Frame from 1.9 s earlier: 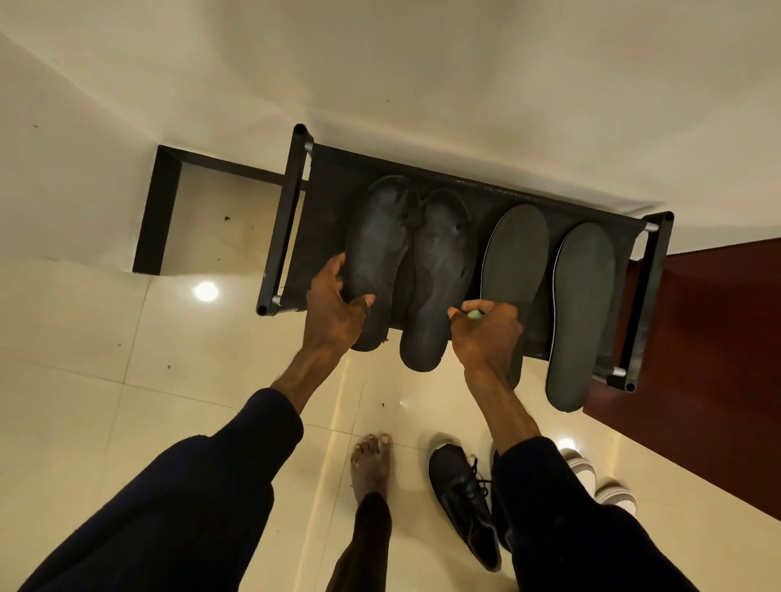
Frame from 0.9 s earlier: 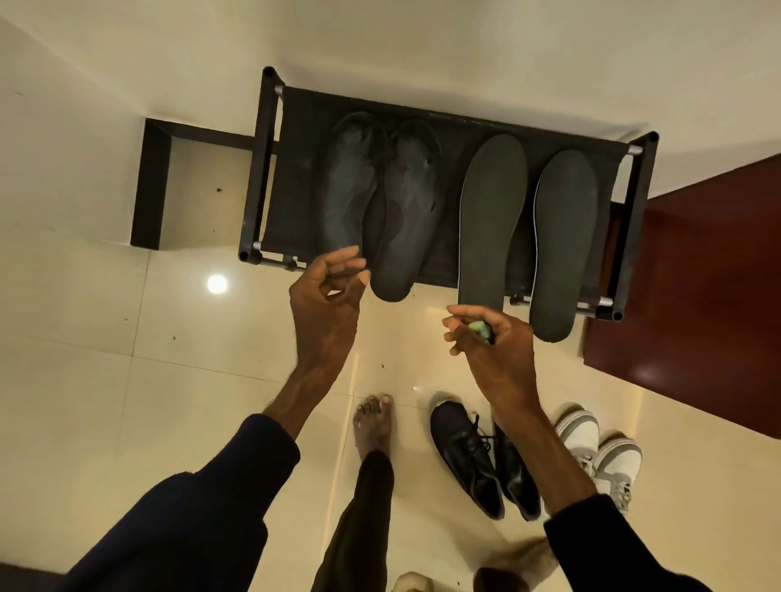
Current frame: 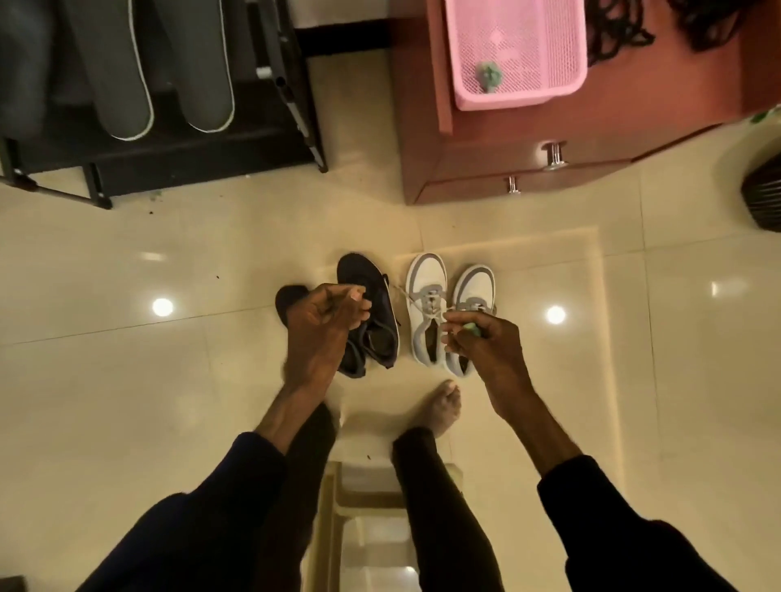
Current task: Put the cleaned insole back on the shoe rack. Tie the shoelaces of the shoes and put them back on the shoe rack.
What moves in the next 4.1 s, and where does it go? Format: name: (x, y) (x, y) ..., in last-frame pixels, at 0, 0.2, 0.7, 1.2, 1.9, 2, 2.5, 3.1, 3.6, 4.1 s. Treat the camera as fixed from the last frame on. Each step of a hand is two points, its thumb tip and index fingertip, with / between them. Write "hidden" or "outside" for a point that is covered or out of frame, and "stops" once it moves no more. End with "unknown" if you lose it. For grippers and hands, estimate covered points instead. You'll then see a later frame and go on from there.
small green scrubber: (471, 330) (499, 348) (517, 302) (580, 40) (546, 76) (546, 76) hidden hidden hidden hidden
white and grey sneaker: (471, 311) (471, 311) (471, 311) (471, 311) (471, 311) (471, 311) (471, 311) (471, 323) (471, 340) (466, 354)
left hand: (355, 295)/(358, 294) (407, 325)/(410, 322) (435, 287)/(435, 282) (478, 122)/(478, 118) (463, 175)/(464, 171) (471, 202)/(469, 199) (464, 325)/(473, 318) (474, 335)/(485, 333) (478, 353)/(475, 353) (478, 369)/(469, 368)
right hand: (457, 334)/(448, 322) (485, 351)/(475, 340) (507, 298)/(497, 289) (568, 54)/(545, 49) (561, 98)/(559, 85) (562, 152)/(557, 144) (512, 330)/(502, 322) (486, 341)/(486, 335) (480, 359)/(483, 360) (485, 375)/(488, 378)

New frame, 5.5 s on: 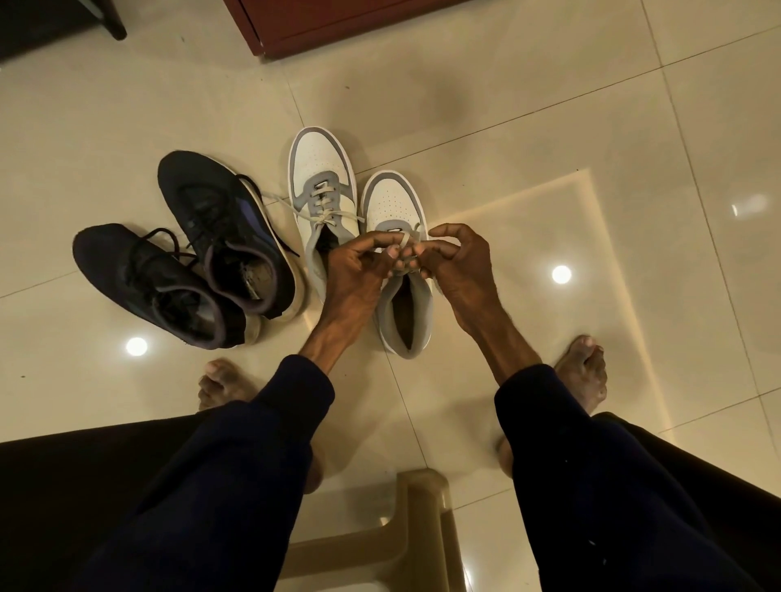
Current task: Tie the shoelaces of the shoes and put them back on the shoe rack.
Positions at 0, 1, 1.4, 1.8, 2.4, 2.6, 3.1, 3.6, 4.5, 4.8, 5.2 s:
left hand: (396, 250)/(399, 241) (398, 245)/(389, 246) (405, 246)/(401, 245) (402, 242)/(399, 244) (397, 251)/(394, 255) (399, 249)/(394, 253) (395, 246)/(384, 254) (398, 255)/(391, 257) (361, 242)/(358, 255) (281, 236)/(293, 212) (309, 220)/(312, 220)
right hand: (419, 250)/(427, 238) (407, 252)/(412, 241) (409, 251)/(406, 250) (407, 263)/(413, 254) (416, 271)/(425, 268) (403, 267)/(425, 245) (408, 269)/(415, 262) (408, 266)/(410, 259) (449, 269)/(452, 267) (402, 232)/(386, 225) (337, 223)/(329, 217)

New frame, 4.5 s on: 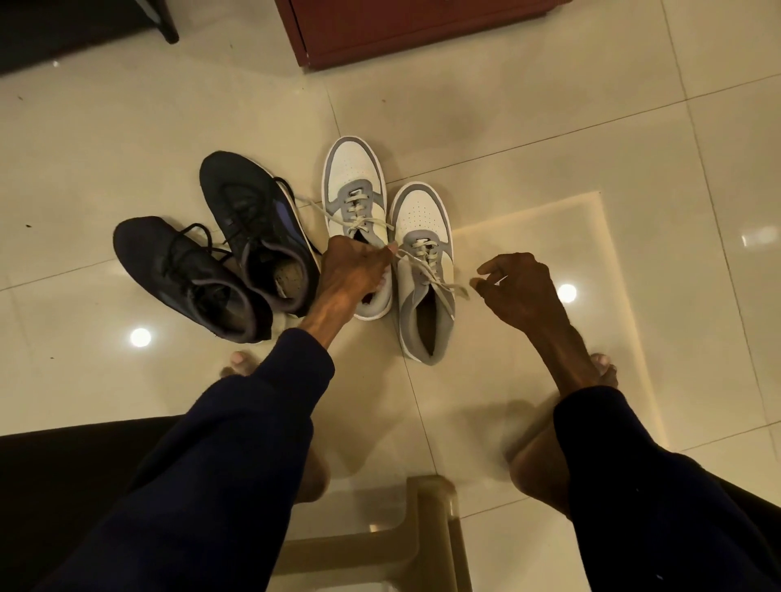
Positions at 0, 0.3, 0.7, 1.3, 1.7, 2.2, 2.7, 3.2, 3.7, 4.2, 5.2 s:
white and grey sneaker: (356, 223) (355, 226) (355, 226) (348, 242) (344, 238) (345, 237) (346, 237) (347, 237) (347, 239) (346, 239) (336, 234)
left hand: (392, 249)/(389, 262) (316, 238)/(330, 216) (344, 225)/(347, 225) (323, 228)/(334, 237) (323, 202)/(336, 208) (342, 215)/(342, 203) (343, 213)/(339, 202) (345, 214)/(341, 214) (340, 220)/(338, 221) (336, 220)/(336, 227) (203, 259)/(207, 231)
right hand: (475, 280)/(477, 279) (433, 242)/(418, 234) (370, 229)/(363, 223) (355, 220)/(382, 246) (368, 201)/(361, 209) (361, 211)/(350, 201) (342, 214)/(358, 196) (352, 218)/(340, 216) (347, 225)/(354, 211) (345, 223)/(347, 224) (292, 221)/(272, 211)

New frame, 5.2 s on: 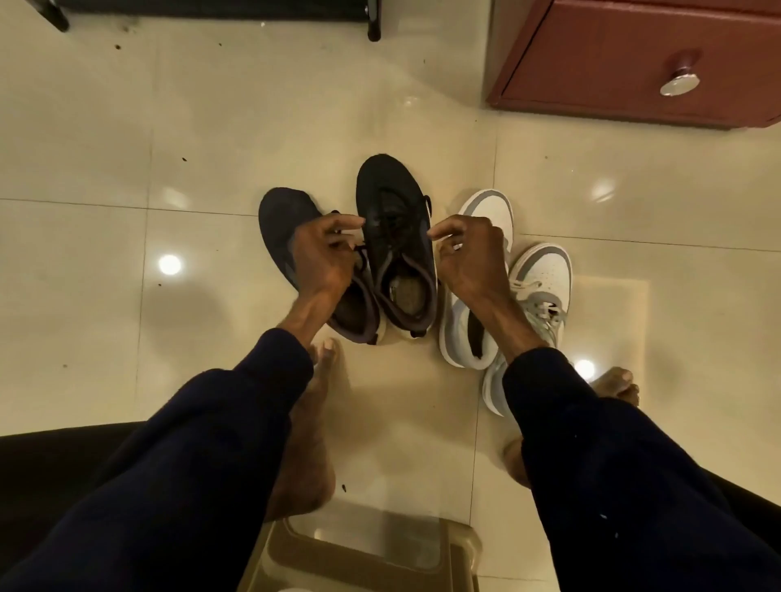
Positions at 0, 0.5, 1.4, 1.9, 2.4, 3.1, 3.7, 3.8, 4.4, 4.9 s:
left hand: (345, 252)/(362, 229) (385, 239)/(386, 242) (362, 205)/(383, 211) (382, 211)/(399, 213) (396, 234)/(396, 214) (400, 237)/(400, 225) (392, 228)/(387, 230) (390, 226)/(387, 228) (391, 218)/(389, 227) (365, 216)/(367, 226)
right hand: (445, 249)/(430, 233) (418, 245)/(424, 250) (426, 199)/(411, 206) (412, 218)/(407, 209) (414, 224)/(417, 215) (408, 236)/(420, 208) (400, 235)/(394, 233) (401, 237)/(396, 231) (388, 240)/(397, 233) (455, 244)/(457, 243)

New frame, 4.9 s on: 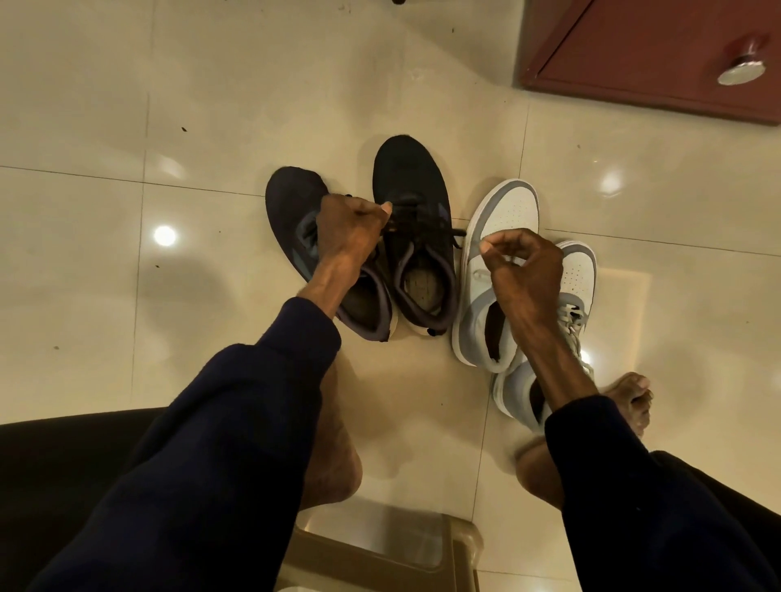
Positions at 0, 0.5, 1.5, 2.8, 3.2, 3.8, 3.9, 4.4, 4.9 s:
black sneaker: (327, 251) (323, 252) (295, 239) (310, 212) (311, 212) stops
left hand: (384, 203)/(386, 213) (302, 259)/(338, 230) (300, 214)/(296, 237) (312, 197)/(314, 180) (315, 199)/(303, 174) (309, 184)/(304, 184) (311, 185)/(308, 185) (319, 185)/(317, 194) (316, 194)/(311, 203)
right hand: (481, 239)/(484, 238) (378, 236)/(357, 223) (348, 180)/(362, 221) (333, 181)/(330, 170) (333, 188)/(329, 170) (319, 193)/(308, 189) (325, 192)/(316, 196) (330, 195)/(339, 197) (323, 208)/(324, 194)

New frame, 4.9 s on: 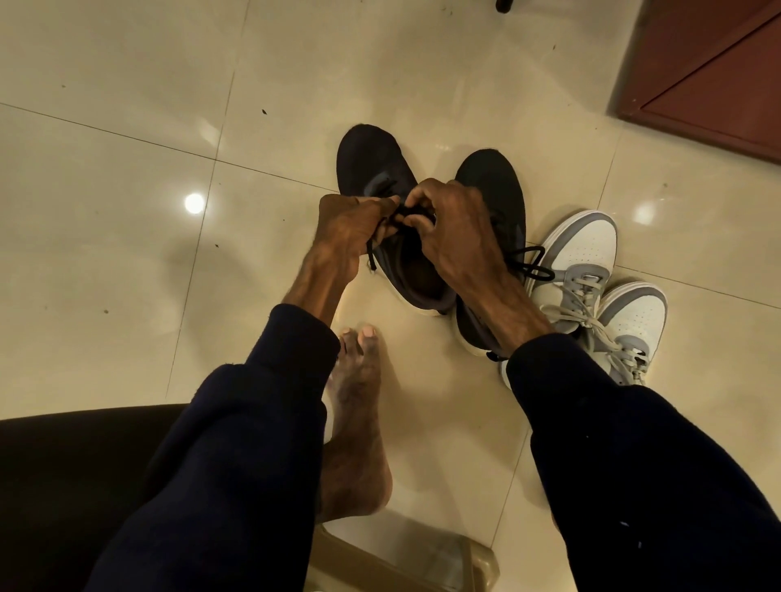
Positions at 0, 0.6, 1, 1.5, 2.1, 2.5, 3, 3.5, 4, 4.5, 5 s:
white and grey sneaker: (566, 290) (566, 290) (566, 290) (566, 290) (564, 306) (573, 301) (654, 155) outside outside outside outside
white and grey sneaker: (622, 348) (622, 348) (622, 348) (622, 348) (608, 369) (630, 347) outside outside outside outside outside
left hand: (400, 202)/(394, 210) (361, 201)/(361, 216) (412, 235)/(406, 227) (547, 339)/(544, 344) (563, 403)/(560, 385) (544, 425)/(559, 407) (605, 413)/(636, 367) outside outside outside outside
right hand: (406, 217)/(409, 203) (452, 213)/(456, 212) (530, 277)/(531, 281) (622, 413)/(619, 403) (572, 464)/(590, 438) (587, 440)/(602, 424) outside outside outside outside outside

